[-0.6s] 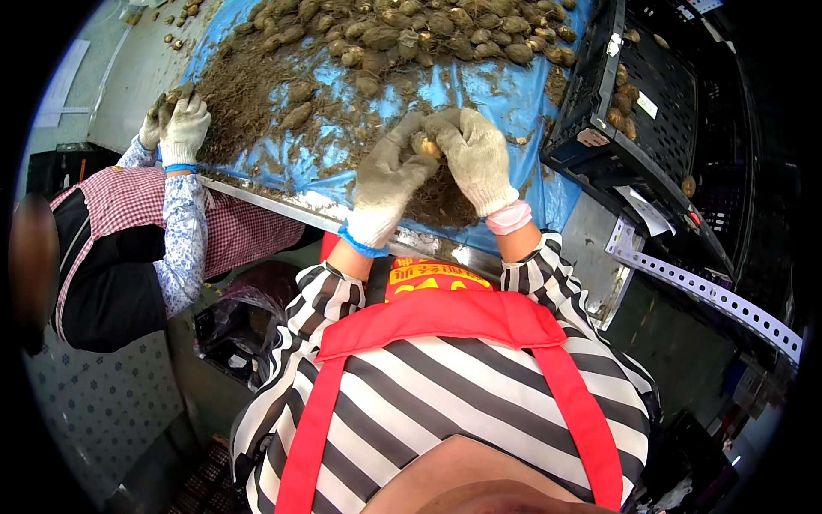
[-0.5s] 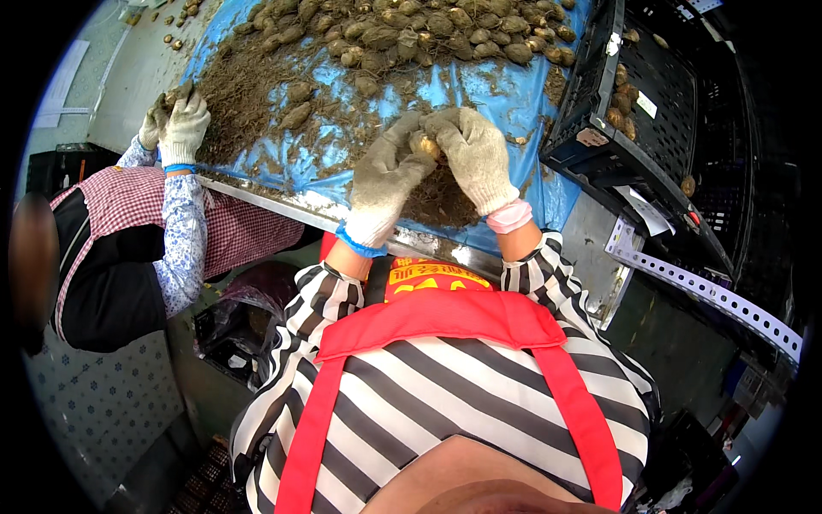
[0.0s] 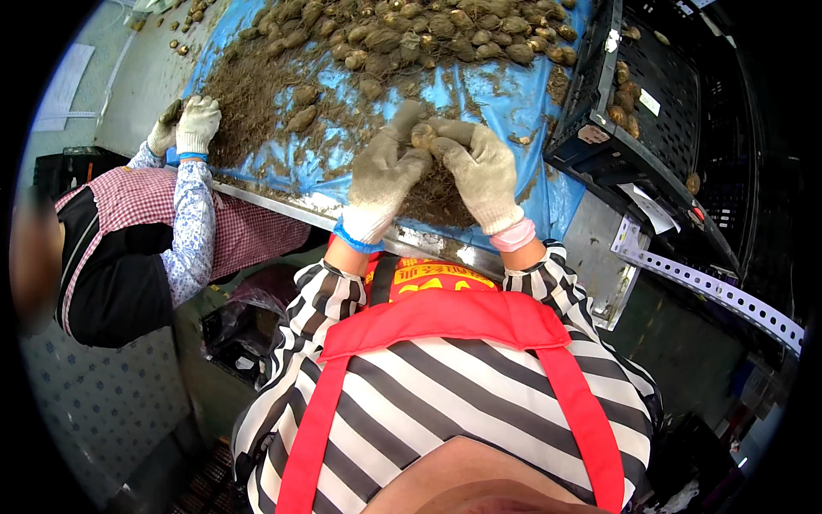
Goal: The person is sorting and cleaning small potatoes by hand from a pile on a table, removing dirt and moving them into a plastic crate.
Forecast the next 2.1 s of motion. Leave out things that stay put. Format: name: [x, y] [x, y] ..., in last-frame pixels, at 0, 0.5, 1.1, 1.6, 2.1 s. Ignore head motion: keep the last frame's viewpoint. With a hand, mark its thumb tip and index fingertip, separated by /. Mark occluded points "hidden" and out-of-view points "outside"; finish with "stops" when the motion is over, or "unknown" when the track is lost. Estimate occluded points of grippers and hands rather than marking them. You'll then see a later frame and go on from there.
small brown potato: [423, 135] [431, 142] [423, 122] [446, 133] [427, 131]
left hand: [423, 155]/[406, 105] [427, 160]/[407, 103] [420, 134]/[406, 86] [423, 142]/[425, 110] [429, 147]/[427, 111]
right hand: [438, 146]/[433, 132] [436, 153]/[433, 126] [456, 151]/[467, 156] [453, 120]/[455, 125] [442, 143]/[444, 137]

